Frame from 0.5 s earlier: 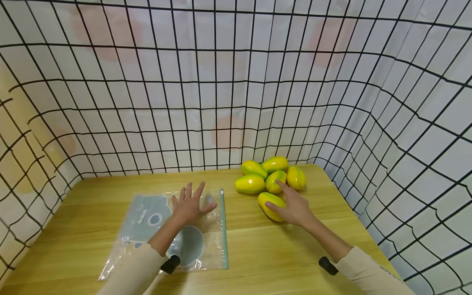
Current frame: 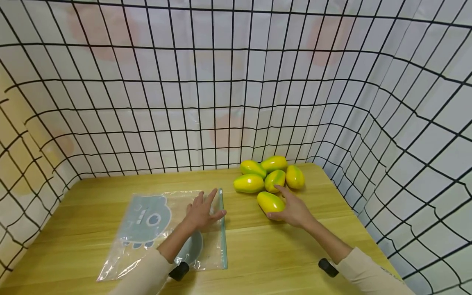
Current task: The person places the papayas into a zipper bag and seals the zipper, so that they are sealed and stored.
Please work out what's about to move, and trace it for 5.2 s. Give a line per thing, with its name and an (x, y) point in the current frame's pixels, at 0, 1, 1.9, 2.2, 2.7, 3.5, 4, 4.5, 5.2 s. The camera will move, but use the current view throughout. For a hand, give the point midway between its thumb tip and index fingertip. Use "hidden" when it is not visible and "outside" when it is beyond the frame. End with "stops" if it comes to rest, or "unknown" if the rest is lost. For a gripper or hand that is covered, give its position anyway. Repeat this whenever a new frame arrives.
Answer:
yellow-green papaya: (271, 205) (272, 205) (272, 205) (272, 204) (271, 203) (271, 204) (263, 204) (254, 204) (241, 201)
left hand: (224, 200) (228, 214) (227, 213) (225, 212) (225, 211) (223, 211) (221, 208) (218, 207) (216, 207)
right hand: (274, 198) (276, 204) (276, 205) (276, 205) (275, 202) (274, 203) (268, 202) (259, 202) (249, 199)

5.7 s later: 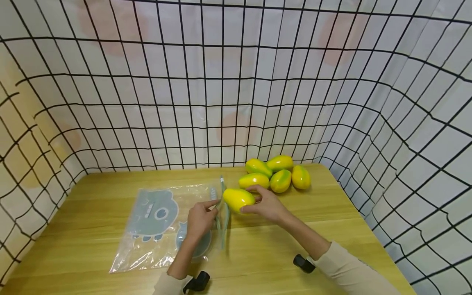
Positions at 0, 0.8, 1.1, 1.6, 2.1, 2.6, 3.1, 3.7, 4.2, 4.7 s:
yellow-green papaya: (240, 201) (237, 205) (237, 207) (237, 208) (236, 209) (236, 209) (233, 210) (233, 208) (233, 210) (229, 211)
right hand: (247, 198) (243, 201) (243, 203) (243, 203) (242, 205) (243, 205) (241, 204) (242, 202) (239, 204) (235, 204)

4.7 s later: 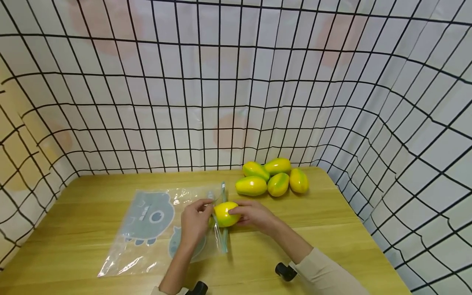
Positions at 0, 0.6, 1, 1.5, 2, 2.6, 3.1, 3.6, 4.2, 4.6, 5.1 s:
yellow-green papaya: (226, 215) (221, 215) (218, 215) (212, 218) (206, 224) (200, 228) stops
right hand: (231, 208) (230, 209) (231, 209) (226, 212) (223, 217) (219, 219) (226, 214) (247, 189) (257, 177) (257, 180) (258, 182)

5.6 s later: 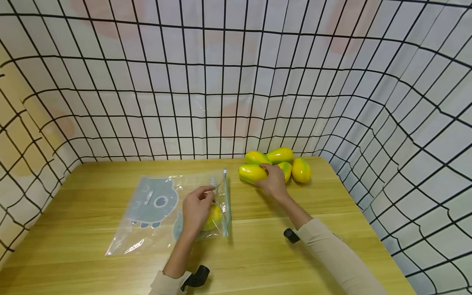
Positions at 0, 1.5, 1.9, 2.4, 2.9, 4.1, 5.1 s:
yellow-green papaya: (253, 174) (250, 176) (250, 176) (250, 177) (250, 178) (243, 188) (231, 200)
right hand: (261, 174) (258, 176) (258, 175) (257, 175) (256, 174) (250, 179) (234, 191)

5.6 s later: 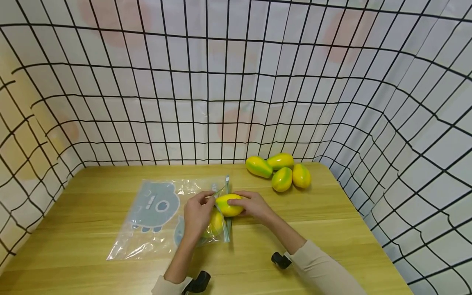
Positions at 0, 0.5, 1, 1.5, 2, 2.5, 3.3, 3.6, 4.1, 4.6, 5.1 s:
yellow-green papaya: (230, 205) (227, 203) (224, 202) (222, 202) (219, 203) stops
right hand: (233, 197) (236, 195) (235, 195) (234, 196) (231, 198) (229, 200) (224, 202) (229, 198) (247, 185) (269, 176) (283, 174)

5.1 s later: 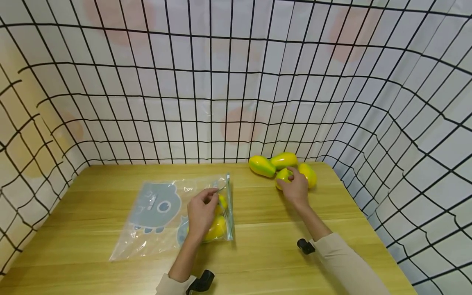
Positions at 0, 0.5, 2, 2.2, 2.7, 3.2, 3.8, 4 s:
yellow-green papaya: (285, 178) (285, 177) (284, 179) (284, 180) (282, 179) (284, 177) (264, 180) (260, 185)
right hand: (286, 173) (287, 173) (286, 179) (285, 180) (283, 178) (284, 174) (267, 176) (263, 179)

